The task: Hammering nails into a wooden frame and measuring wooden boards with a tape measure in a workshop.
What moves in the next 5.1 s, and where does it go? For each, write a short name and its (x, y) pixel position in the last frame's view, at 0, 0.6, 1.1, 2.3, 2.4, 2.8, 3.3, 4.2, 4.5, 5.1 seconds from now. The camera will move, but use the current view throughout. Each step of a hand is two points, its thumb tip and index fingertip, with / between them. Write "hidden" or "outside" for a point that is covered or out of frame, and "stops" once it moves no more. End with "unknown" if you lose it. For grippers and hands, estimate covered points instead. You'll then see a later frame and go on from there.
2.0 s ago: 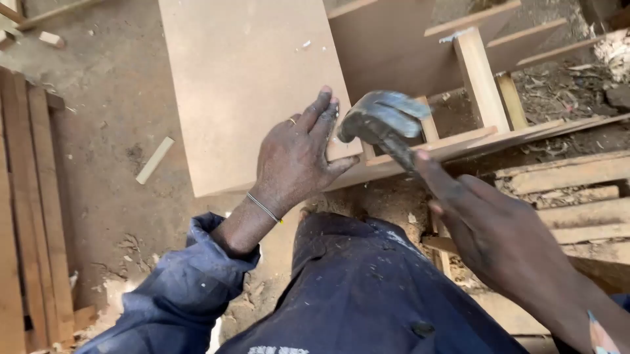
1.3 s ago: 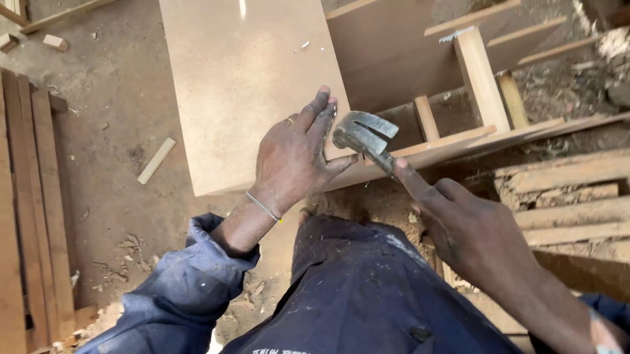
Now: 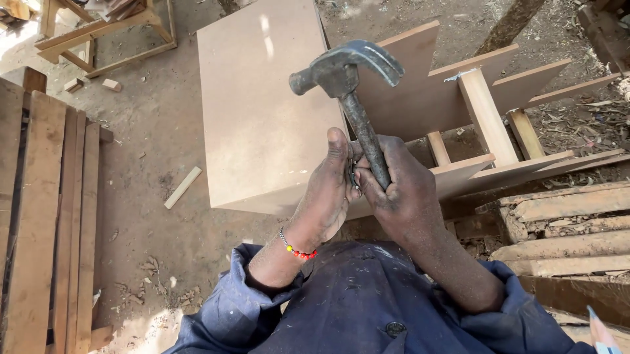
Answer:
steel claw hammer: (356, 113) (347, 129) (391, 109) (376, 73) (372, 71) (379, 49) (352, 99) (358, 104) (398, 56) (349, 103)
small bunch of nails: (353, 173) (349, 169) (366, 154) (321, 91) (323, 90) (323, 88) (307, 104) (282, 128) (288, 127) (281, 130)
left hand: (333, 125)/(370, 152) (337, 119)/(374, 142) (363, 165)/(369, 164) (330, 104)/(326, 83) (331, 106)/(324, 82) (329, 108)/(324, 82) (307, 92)/(297, 80) (269, 109)/(281, 101) (282, 116)/(282, 112) (274, 106)/(277, 92)
right hand: (357, 163)/(364, 150) (354, 178)/(361, 159) (381, 168)/(391, 142) (399, 137)/(399, 78) (400, 139)/(397, 75) (398, 124)/(408, 56) (391, 153)/(371, 104) (388, 159)/(372, 106) (402, 149)/(400, 102) (379, 155)/(361, 110)

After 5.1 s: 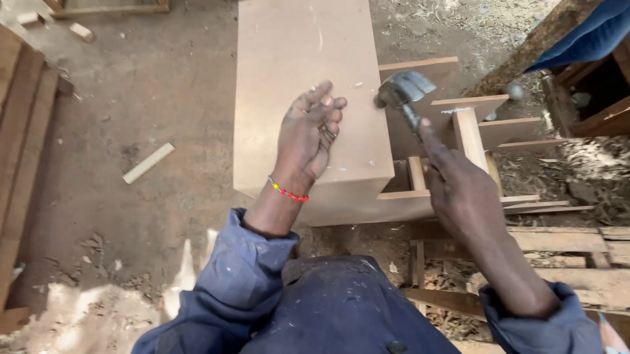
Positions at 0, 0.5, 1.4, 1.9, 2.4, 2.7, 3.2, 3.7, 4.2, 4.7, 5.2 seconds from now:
steel claw hammer: (411, 115) (404, 123) (427, 96) (425, 12) (410, 3) outside outside (391, 7) (387, 5) outside outside
small bunch of nails: (325, 126) (332, 113) hidden hidden hidden hidden hidden hidden hidden hidden hidden
left hand: (328, 101)/(328, 88) (334, 86)/(341, 82) (366, 31)/(369, 38) (369, 34)/(358, 44) (369, 28)/(371, 33) (367, 17)/(360, 28) (369, 18)/(366, 28) (364, 26)/(361, 36) outside outside (324, 9)/outside
right hand: (428, 170)/(421, 124) (421, 179)/(415, 139) (428, 153)/(446, 100) (427, 79)/(446, 10) (419, 61)/(423, 5) (422, 44)/outside (420, 31)/outside (415, 58)/(407, 7) (404, 53)/(402, 4) (417, 28)/outside (415, 23)/outside

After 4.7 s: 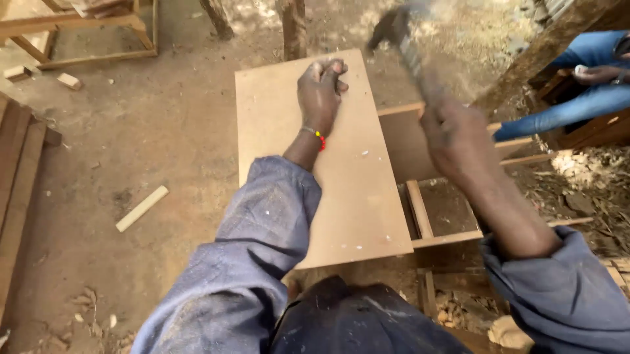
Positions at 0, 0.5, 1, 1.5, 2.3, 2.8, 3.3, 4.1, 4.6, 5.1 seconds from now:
steel claw hammer: (411, 59) (426, 49) (385, 99) (386, 134) (396, 229) (386, 316) outside (319, 353) (292, 336) (262, 318)
small bunch of nails: hidden hidden hidden hidden (375, 259) (259, 233) (281, 245) hidden hidden hidden
left hand: (336, 65)/(342, 63) (323, 79)/(328, 57) (324, 79)/(330, 65) (372, 138)/(375, 122) (385, 265)/(378, 261) (274, 243)/(271, 243) (300, 257)/(299, 256) (238, 263)/(239, 256) (234, 272)/(244, 257) (238, 274)/(245, 254)
right hand: (426, 107)/(427, 67) (426, 107)/(450, 63) (409, 144)/(397, 105) (367, 170)/(381, 166) (385, 275)/(393, 266) outside outside outside/(338, 353) outside/(310, 332) outside/(274, 340)

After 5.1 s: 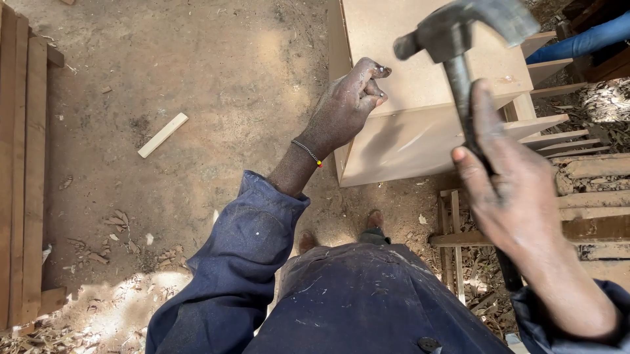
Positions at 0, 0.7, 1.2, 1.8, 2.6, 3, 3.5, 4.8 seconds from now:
steel claw hammer: (461, 87) (453, 79) (509, 71) (407, 114) (408, 135) (481, 128) (563, 133) (602, 71)
small bunch of nails: hidden hidden (323, 173) (323, 179) (384, 170) (412, 131) (452, 74) hidden
left hand: (379, 97)/(387, 77) (375, 98)/(378, 77) (327, 174)/(326, 156) (322, 157)/(324, 154) (398, 171)/(394, 170) (439, 140)/(431, 156) (466, 80)/(462, 90) (453, 87)/(453, 94)
right hand: (460, 156)/(484, 95) (453, 159)/(473, 90) (489, 141)/(537, 93) (433, 171)/(427, 125) (398, 188)/(416, 142) (454, 181)/(492, 136) (545, 187)/(584, 135) (566, 146)/outside

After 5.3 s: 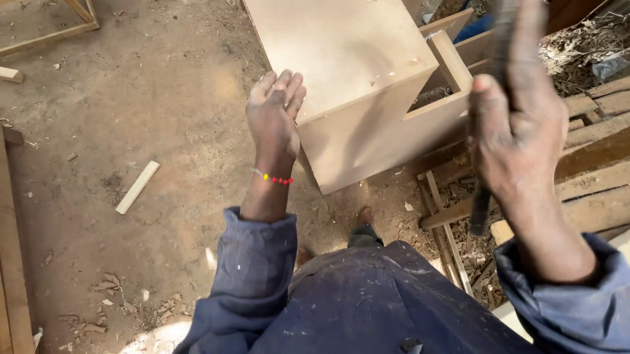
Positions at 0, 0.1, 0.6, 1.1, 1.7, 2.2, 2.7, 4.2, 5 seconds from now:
steel claw hammer: (502, 44) (471, 71) (397, 93) (394, 90) (389, 95) (328, 72) (280, 54) (279, 63) (40, 91)
left hand: (280, 86)/(272, 76) (271, 90)/(273, 82) (278, 102)/(277, 94) (252, 112)/(253, 108) (280, 53)/(282, 61) (284, 58)/(289, 57) (286, 68)/(289, 71) (293, 89)/(269, 80) (153, 130)/(158, 143)
right hand: (483, 77)/(535, 11) (458, 124)/(462, 70) (431, 130)/(430, 75) (421, 140)/(415, 88) (404, 146)/(403, 92) (354, 121)/(351, 65) (322, 99)/(307, 49) (319, 116)/(298, 73) (109, 113)/(89, 76)

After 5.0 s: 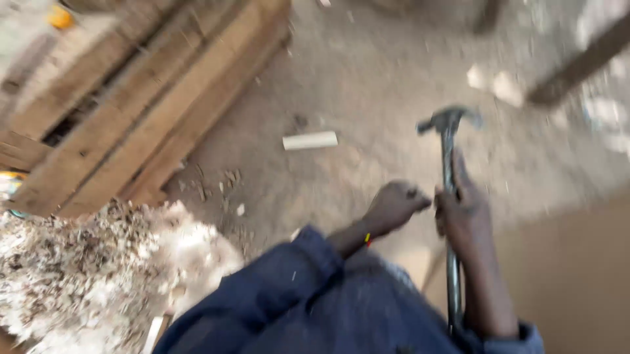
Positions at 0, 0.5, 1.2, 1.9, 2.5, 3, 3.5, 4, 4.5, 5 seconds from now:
steel claw hammer: (449, 162) (259, 39) outside (59, 17) outside stops
left hand: (427, 202)/(415, 211) (282, 91)/(283, 101) outside/(69, 6) (90, 42)/(87, 55) outside outside outside outside outside outside
right hand: (442, 190)/(458, 147) (289, 83)/(285, 55) outside outside outside outside outside outside outside outside

